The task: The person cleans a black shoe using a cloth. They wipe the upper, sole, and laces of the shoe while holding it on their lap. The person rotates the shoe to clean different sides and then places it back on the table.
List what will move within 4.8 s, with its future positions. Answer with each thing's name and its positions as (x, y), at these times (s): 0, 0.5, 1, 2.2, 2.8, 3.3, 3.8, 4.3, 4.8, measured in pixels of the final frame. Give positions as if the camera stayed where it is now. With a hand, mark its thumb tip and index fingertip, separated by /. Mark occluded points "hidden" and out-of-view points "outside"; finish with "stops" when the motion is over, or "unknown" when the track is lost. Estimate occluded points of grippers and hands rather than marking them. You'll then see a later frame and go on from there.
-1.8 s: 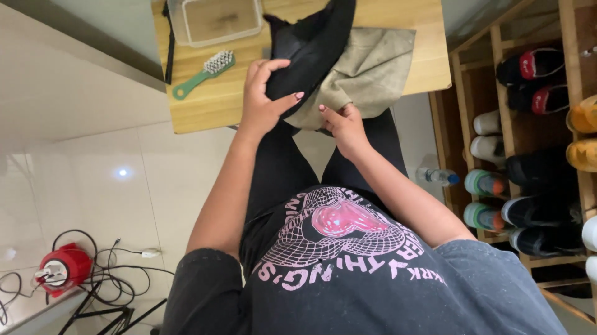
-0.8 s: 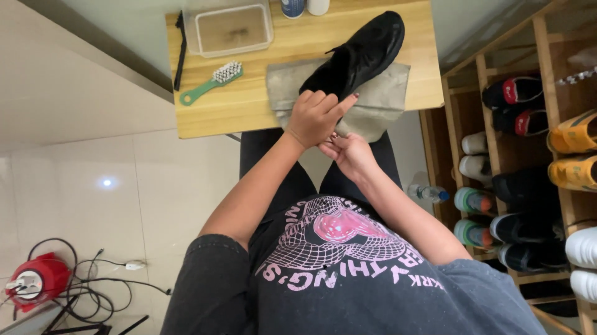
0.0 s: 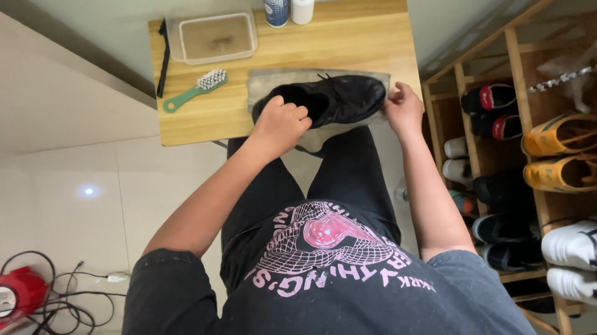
black lace-up shoe: (323, 100) (307, 80) (344, 76) (355, 91) (359, 96) (361, 94) stops
beige cloth: (326, 124) (360, 98) (363, 108) (350, 88) (353, 86) (356, 85) (345, 86) (367, 94) (364, 91)
left hand: (298, 119)/(299, 125) (281, 113)/(294, 118) (323, 111)/(323, 94) (284, 105)/(284, 93) (283, 115)/(292, 107) (288, 113)/(304, 104) (289, 102)/(285, 82) (289, 112)/(301, 102) (286, 114)/(296, 112)
right hand: (387, 99)/(397, 83) (405, 44)/(409, 34) (415, 84)/(420, 71) (318, 125)/(332, 129) (321, 134)/(333, 141) (321, 134)/(331, 139) (324, 135)/(334, 139) stops

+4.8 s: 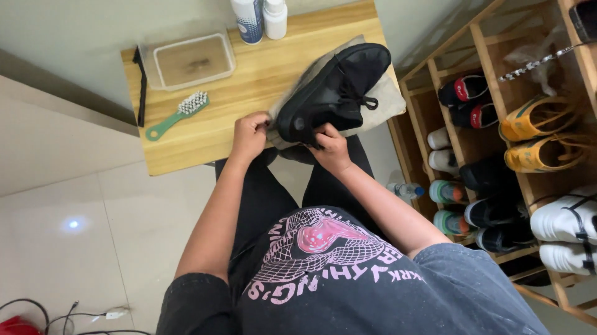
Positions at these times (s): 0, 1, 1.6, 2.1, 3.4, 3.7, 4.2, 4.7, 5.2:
black lace-up shoe: (332, 93) (318, 100) (302, 104) (292, 107) (292, 108) (291, 108) (290, 109) (327, 107) (334, 82)
beige cloth: (338, 95) (338, 106) (346, 84) (345, 82) (322, 72) (357, 79) stops
left hand: (265, 125)/(274, 122) (287, 136)/(286, 125) (254, 116)/(255, 120) (244, 130)/(248, 126) (290, 128)/(287, 121) (296, 128)/(287, 123) (301, 125)/(284, 135) (318, 101)/(322, 90) (329, 61)/(343, 62)
right hand: (307, 140)/(315, 144) (388, 101)/(394, 92) (386, 109)/(401, 99) (391, 105)/(399, 103) (368, 105)/(358, 96) (406, 122)/(407, 115) (381, 79)/(381, 69) (376, 93)/(381, 81) (384, 89)/(383, 81)

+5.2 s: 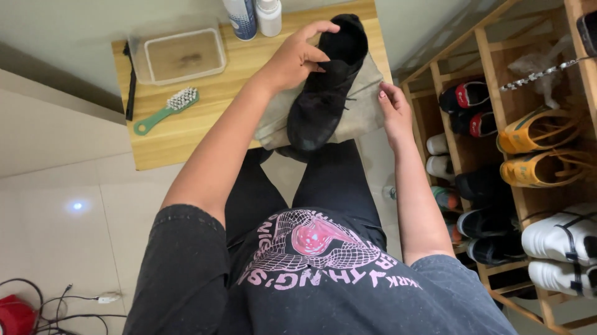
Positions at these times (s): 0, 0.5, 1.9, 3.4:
beige cloth: (350, 107) (350, 107) (342, 89) (344, 104)
left hand: (323, 61)/(337, 64) (278, 73)/(284, 54) (270, 124)/(283, 114) (317, 80)/(314, 84)
right hand: (381, 93)/(381, 83) (375, 98)/(377, 88) (336, 104)/(339, 88) (388, 116)/(402, 116)

